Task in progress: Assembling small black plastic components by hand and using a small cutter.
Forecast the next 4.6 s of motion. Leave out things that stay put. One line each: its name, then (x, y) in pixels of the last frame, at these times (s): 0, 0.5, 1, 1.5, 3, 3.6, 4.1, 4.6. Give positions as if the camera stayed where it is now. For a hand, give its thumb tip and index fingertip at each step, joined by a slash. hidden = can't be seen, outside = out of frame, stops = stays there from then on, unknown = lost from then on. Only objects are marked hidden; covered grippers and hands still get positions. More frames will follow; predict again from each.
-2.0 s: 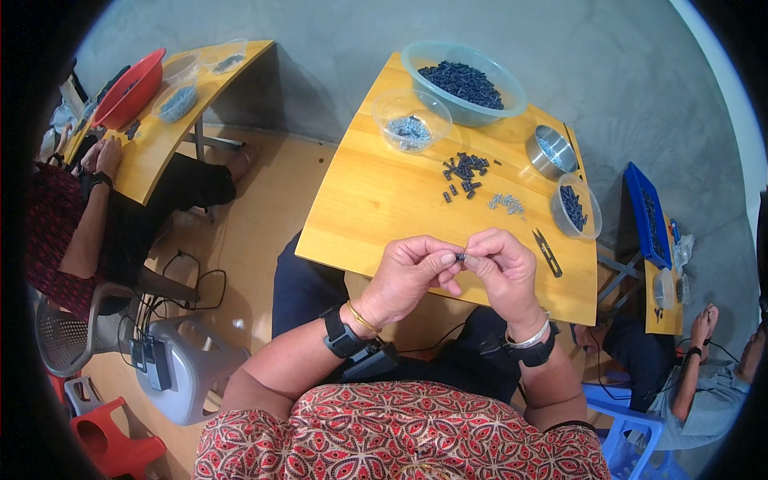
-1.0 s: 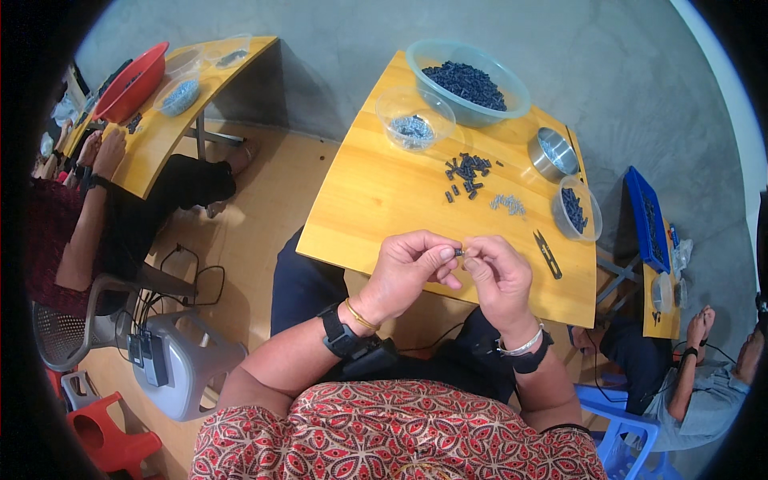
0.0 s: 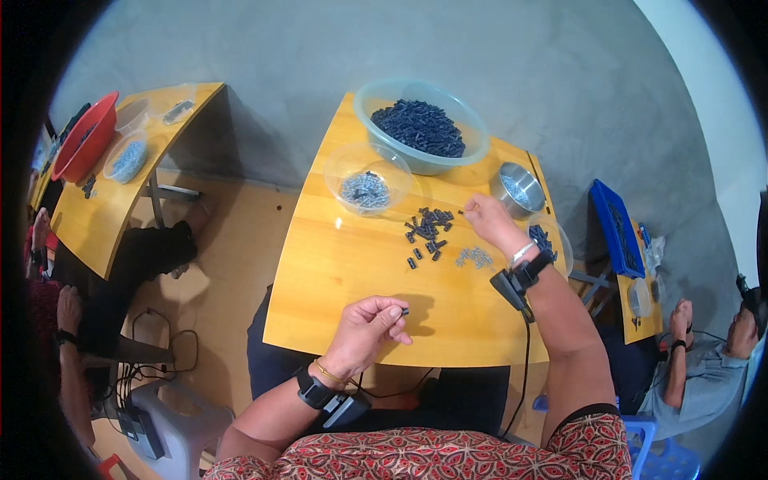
small black plastic sleeve: (404, 312) (403, 304) (423, 333) (425, 342) (428, 336) hidden hidden hidden
small black plastic pin: (461, 212) (455, 260) (443, 337) (438, 352) (435, 342) hidden hidden hidden
left hand: (394, 312)/(405, 310) (390, 304)/(402, 302) (409, 330)/(423, 329) (413, 341)/(427, 339) (417, 338)/(425, 332) (425, 332)/(430, 326) (421, 329)/(423, 327) (422, 330)/(420, 334)
right hand: (467, 215)/(469, 210) (461, 225)/(462, 223) (452, 331)/(450, 324) (447, 346)/(446, 338) (432, 342)/(436, 338) (437, 328)/(438, 328) (438, 290)/(432, 284) (432, 296)/(426, 302)

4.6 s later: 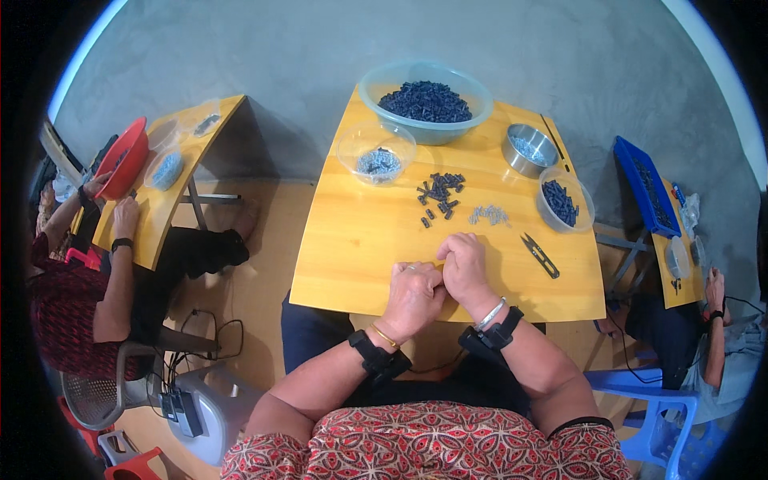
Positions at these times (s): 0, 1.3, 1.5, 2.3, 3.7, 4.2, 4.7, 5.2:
small black plastic sleeve: hidden (432, 260) (434, 265) (449, 284) hidden hidden hidden hidden
small black plastic sleeve: hidden hidden hidden hidden hidden hidden (456, 244) (417, 260)
left hand: (439, 288)/(437, 291) (431, 267)/(436, 271) (433, 271)/(440, 274) (437, 291)/(443, 285) (403, 269)/(410, 265) (398, 264)/(405, 248) (419, 274)/(426, 262) (406, 261)/(412, 259)
right hand: (447, 255)/(442, 260) (445, 280)/(447, 267) (447, 284)/(452, 274) (458, 286)/(462, 278) (494, 199)/(491, 197) (459, 209)/(459, 203) (458, 252)/(460, 247) (431, 263)/(429, 260)

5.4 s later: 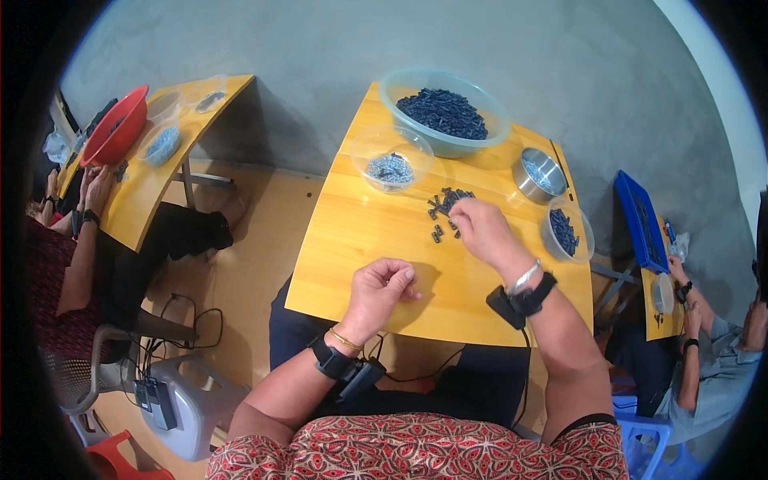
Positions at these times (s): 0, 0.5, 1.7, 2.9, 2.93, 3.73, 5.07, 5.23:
small black plastic sleeve: (422, 275) (413, 271) (413, 280) (418, 282) (418, 282) (421, 278) (439, 298) (439, 297)
left hand: (409, 273)/(413, 274) (407, 276)/(414, 277) (409, 285)/(412, 283) (415, 288)/(416, 286) (416, 288)/(417, 286) (415, 286)/(420, 281) (433, 305)/(441, 300) (435, 307)/(442, 304)
right hand: (455, 218)/(454, 218) (430, 205)/(436, 204) (505, 249)/(505, 246) (479, 233)/(479, 231) (478, 233)/(478, 231) (466, 252)/(469, 249) (460, 313)/(456, 303) (460, 315)/(456, 306)

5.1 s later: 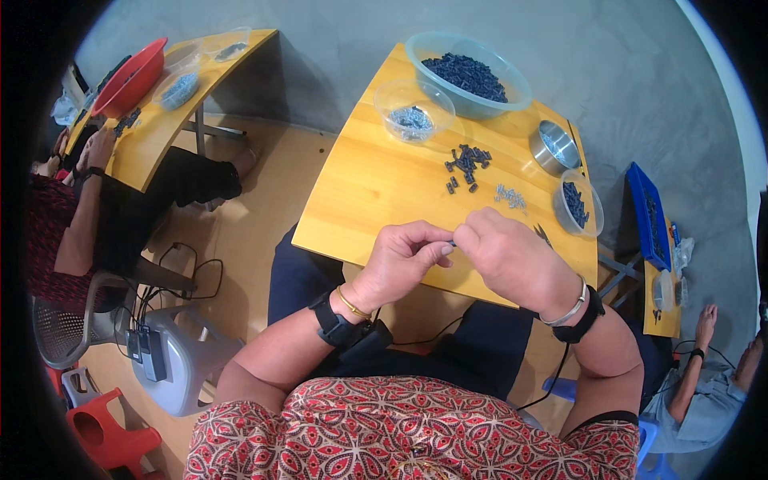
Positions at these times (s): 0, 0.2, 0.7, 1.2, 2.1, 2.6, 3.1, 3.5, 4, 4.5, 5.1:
small black plastic pin: hidden hidden hidden (469, 233) (463, 239) (462, 242) (460, 253) (459, 247) stops
right hand: (472, 258)/(470, 247) (472, 261)/(469, 250) (488, 224)/(485, 219) (474, 237)/(473, 232) (471, 238)/(471, 239) (471, 241)/(471, 242) (462, 254)/(464, 254) (462, 249)/(459, 246) (465, 250)/(467, 245) (463, 252)/(465, 247) (458, 247)/(451, 253)

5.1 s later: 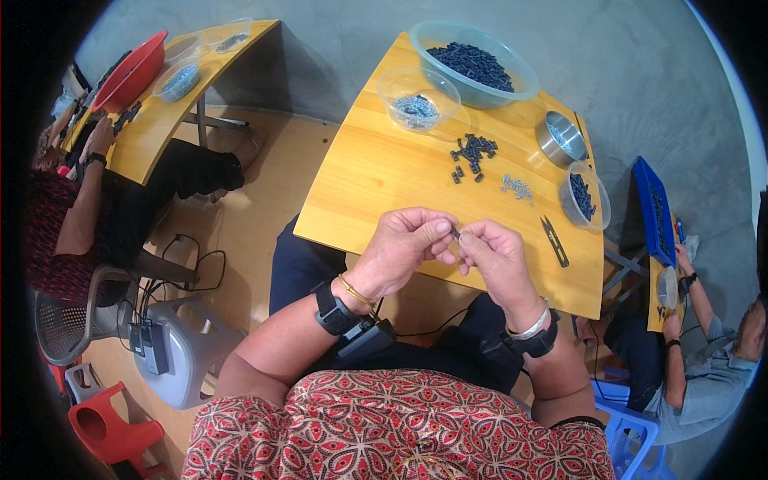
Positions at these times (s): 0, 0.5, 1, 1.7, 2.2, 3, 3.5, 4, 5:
small black plastic pin: (458, 236) hidden hidden hidden hidden (475, 238) (475, 240) (476, 239) hidden
left hand: (442, 227)/(453, 227) (444, 245)/(452, 241) (448, 248)/(449, 242) (440, 255)/(437, 255) (437, 254)/(434, 255) (451, 231)/(457, 244) (452, 235)/(458, 241) (459, 240)/(463, 242) (430, 223)/(442, 222)
right hand: (463, 238)/(456, 243) (457, 248)/(458, 244) (471, 240)/(471, 240) (449, 219)/(447, 226) (447, 218)/(445, 222) (477, 244)/(478, 233) (477, 242)/(478, 236) (472, 246)/(475, 239) (502, 163)/(500, 161)

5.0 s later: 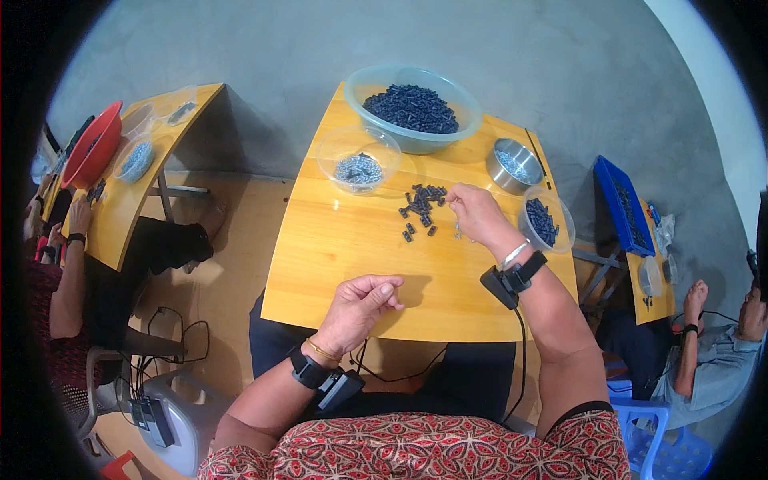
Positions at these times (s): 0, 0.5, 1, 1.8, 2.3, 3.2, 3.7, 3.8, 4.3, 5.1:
tiny silver spring: hidden hidden hidden hidden hidden (422, 278) (408, 277) (404, 275) (402, 283) (400, 284)
left hand: (386, 289)/(398, 284) (386, 288)/(399, 284) (390, 289)/(403, 284) (388, 291)/(395, 285) (380, 282)/(390, 276) (381, 281)/(392, 274) stops
right hand: (453, 207)/(451, 205) (444, 211)/(445, 211) (448, 209)/(444, 207) (411, 289)/(411, 289) (490, 240)/(492, 240) (424, 280)/(421, 275) (410, 279)/(409, 276) (409, 280)/(409, 276) (407, 286)/(408, 281) (402, 286)/(404, 284)

